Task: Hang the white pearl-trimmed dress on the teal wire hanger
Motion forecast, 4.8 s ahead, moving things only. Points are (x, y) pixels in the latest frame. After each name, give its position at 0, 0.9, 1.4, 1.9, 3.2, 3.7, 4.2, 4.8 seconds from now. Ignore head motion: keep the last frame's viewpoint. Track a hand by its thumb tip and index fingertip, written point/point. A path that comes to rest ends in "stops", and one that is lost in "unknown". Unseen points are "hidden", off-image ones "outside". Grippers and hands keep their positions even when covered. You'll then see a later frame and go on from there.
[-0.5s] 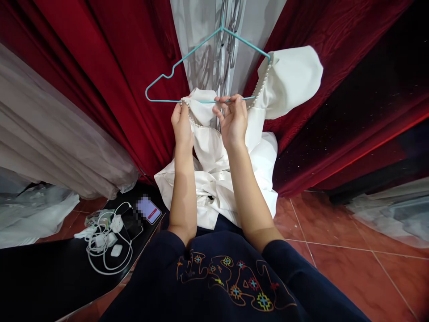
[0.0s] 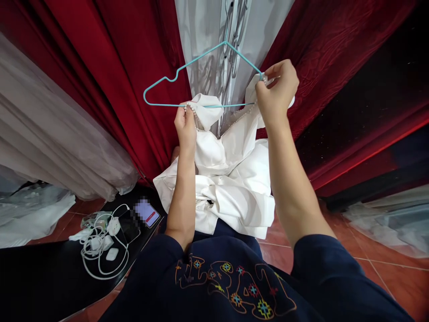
teal wire hanger: (220, 76) (230, 79) (236, 78) (239, 79) (226, 77) (220, 78) (221, 80) (224, 80)
white pearl-trimmed dress: (225, 165) (219, 173) (216, 170) (217, 169) (224, 163) (220, 162) (219, 163) (218, 165)
left hand: (190, 106)/(194, 105) (197, 112)/(201, 113) (151, 95)/(149, 87) (184, 75)/(187, 76) (192, 100)/(196, 106) (190, 102)/(194, 107) (192, 105)/(197, 109) (193, 104)/(199, 109)
right hand: (262, 86)/(264, 78) (232, 111)/(227, 106) (233, 115)/(229, 109) (235, 114)/(230, 111) (307, 98)/(322, 76) (265, 78)/(264, 63) unknown

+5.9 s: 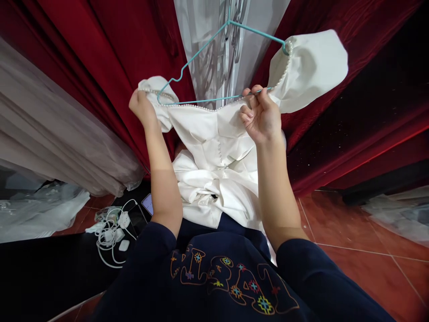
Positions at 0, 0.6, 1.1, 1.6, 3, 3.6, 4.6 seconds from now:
teal wire hanger: (232, 63) (217, 63) (217, 63) (215, 67) (239, 64) (241, 63) (220, 65)
white pearl-trimmed dress: (223, 157) (223, 160) (226, 162) (225, 168) (222, 165) (225, 167) (223, 159)
left hand: (144, 93)/(149, 89) (184, 90)/(191, 92) (186, 91)/(191, 96) (182, 89)/(190, 94) (183, 51)/(183, 48) (222, 100)/(233, 98) (211, 102)/(222, 104)
right hand: (266, 85)/(246, 95) (249, 89)/(238, 96) (277, 64)/(278, 60) (259, 111)/(261, 114) (247, 93)/(239, 99) (245, 103)/(243, 91) (263, 52)/(256, 45)

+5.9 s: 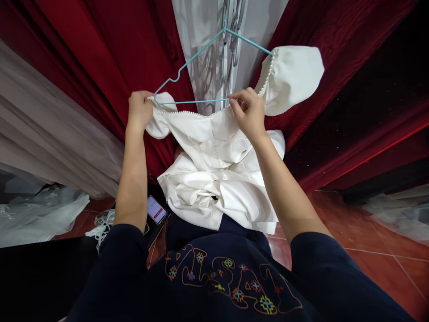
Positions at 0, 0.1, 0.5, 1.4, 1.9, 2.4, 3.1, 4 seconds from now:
teal wire hanger: (224, 70) (224, 69) (227, 69) (223, 69) (216, 69) (218, 71) (236, 68) (239, 66)
white pearl-trimmed dress: (221, 159) (222, 161) (223, 165) (227, 164) (227, 165) (228, 171) (224, 170) (223, 167)
left hand: (152, 102)/(159, 98) (166, 119)/(174, 115) (196, 120)/(210, 117) (202, 109)/(211, 102) (198, 106)/(206, 100) (199, 109)/(208, 101) (194, 113)/(198, 102) (191, 60)/(180, 60)
right hand: (228, 98)/(226, 100) (228, 98)/(225, 100) (231, 98)/(228, 100) (293, 62)/(293, 61) (293, 81)/(293, 86) (287, 107)/(292, 109) (240, 94)/(236, 96) (243, 104)/(236, 98)

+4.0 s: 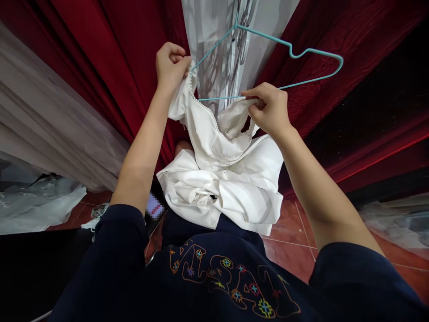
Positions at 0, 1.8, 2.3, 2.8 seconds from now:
teal wire hanger: (245, 64) (230, 65) (234, 65) (235, 66)
left hand: (197, 55)/(185, 55) (208, 103)/(218, 107) (211, 104)/(219, 104) (179, 61)/(180, 73)
right hand: (247, 104)/(241, 97) (237, 54)/(244, 52) (227, 109)/(222, 103) (228, 111)/(222, 104)

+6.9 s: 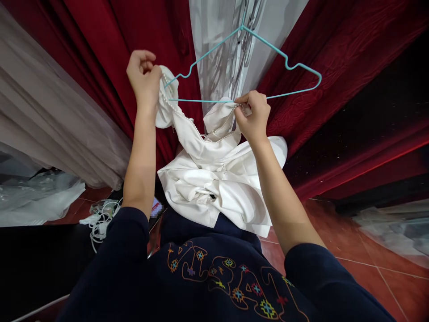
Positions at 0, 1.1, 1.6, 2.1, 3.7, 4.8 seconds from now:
white pearl-trimmed dress: (220, 166) (224, 165) hidden hidden (227, 161) (223, 161)
left hand: (155, 51)/(158, 60) (219, 103)/(230, 104) (221, 106)/(233, 105) (215, 105)/(227, 105) (217, 103)/(227, 106) (162, 94)/(170, 98)
right hand: (236, 106)/(234, 107) (266, 109)/(267, 108) unknown

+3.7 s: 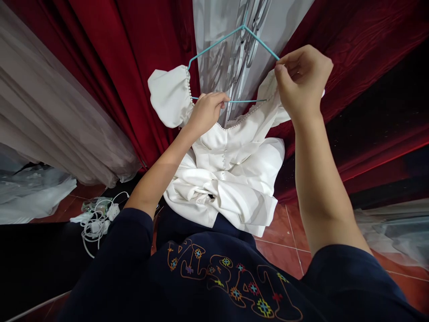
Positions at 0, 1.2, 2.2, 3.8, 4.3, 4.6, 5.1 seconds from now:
teal wire hanger: (239, 68) (242, 68) (239, 70) (249, 66) (245, 67) (238, 68) (237, 68)
white pearl-trimmed dress: (227, 161) (222, 161) (227, 168) (221, 169) (218, 166) (217, 166) (214, 165)
left hand: (219, 102)/(229, 105) (162, 90)/(170, 94) (216, 105)/(216, 104) (181, 111)/(183, 110) (157, 56)/(159, 55) (173, 44)/(170, 56) (168, 63)/(173, 62)
right hand: (282, 67)/(279, 67) (227, 102)/(225, 104) (284, 80)/(281, 63) (247, 103)/(245, 101) (245, 101)/(241, 103) (237, 100)/(235, 98) (230, 107)/(230, 101)

